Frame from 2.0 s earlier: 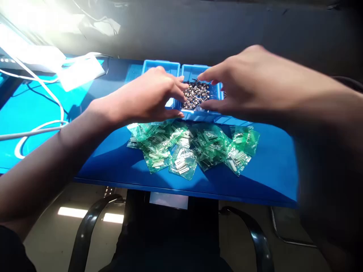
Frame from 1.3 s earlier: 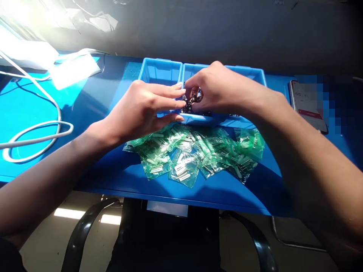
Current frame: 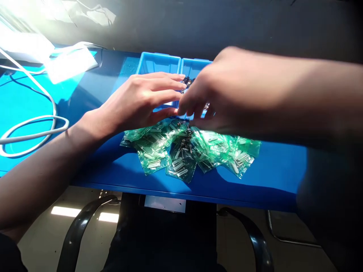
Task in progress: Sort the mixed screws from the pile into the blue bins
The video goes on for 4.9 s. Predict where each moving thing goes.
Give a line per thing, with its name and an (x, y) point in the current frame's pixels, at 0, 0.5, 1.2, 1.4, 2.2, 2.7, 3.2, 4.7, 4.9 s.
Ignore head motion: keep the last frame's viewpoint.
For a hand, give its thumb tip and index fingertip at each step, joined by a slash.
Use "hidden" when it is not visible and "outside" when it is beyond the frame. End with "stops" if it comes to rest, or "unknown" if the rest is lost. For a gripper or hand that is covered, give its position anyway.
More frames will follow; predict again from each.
handful of silver screws: hidden hidden (193, 97) (192, 98) (190, 99) (192, 99) (196, 99) (177, 127) (177, 127)
left hand: (177, 113)/(186, 103) (176, 115)/(186, 103) (182, 115)/(184, 104) (162, 248)/(187, 249) (159, 214)/(158, 198) (156, 216)/(158, 204) (192, 88)/(189, 79) (174, 114)/(184, 99) (175, 116)/(184, 99)
right hand: (194, 117)/(197, 114) (195, 108)/(199, 101) (191, 104)/(188, 103) (193, 104)/(188, 103) (193, 104)/(186, 102) (192, 105)/(186, 101) (188, 108)/(186, 104) (195, 81)/(190, 88) (193, 95)/(187, 103)

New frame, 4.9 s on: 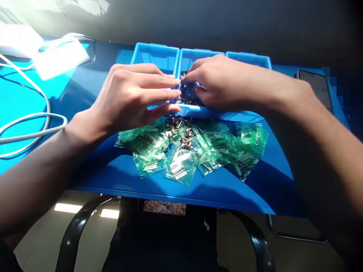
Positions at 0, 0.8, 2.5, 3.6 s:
left hand: (172, 114)/(182, 95) (176, 112)/(172, 101) (175, 111)/(179, 99) (177, 110)/(177, 98)

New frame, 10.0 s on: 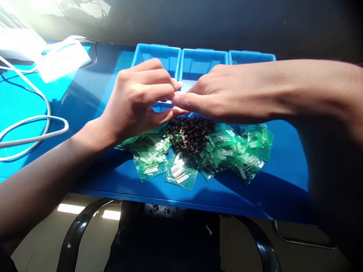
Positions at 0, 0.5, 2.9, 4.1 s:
left hand: (181, 113)/(173, 104) (182, 112)/(173, 105) (182, 110)/(177, 101) (181, 109)/(181, 92)
right hand: (177, 105)/(211, 113) (172, 108)/(194, 113) (235, 78)/(227, 72) (228, 109)/(229, 87)

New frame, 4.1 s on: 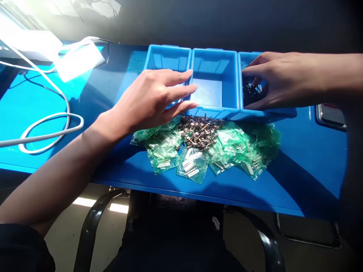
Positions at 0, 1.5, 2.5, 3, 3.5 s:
handful of long black screws: (252, 94) (194, 124) (199, 130) stops
single black screw: hidden hidden hidden (122, 91) (126, 102)
left hand: (193, 108)/(192, 91) (155, 45)/(170, 50) (151, 26)/(163, 46) unknown
right hand: (236, 108)/(237, 86) (189, 125)/(186, 130) (241, 134)/(227, 128) (247, 136)/(237, 129) unknown

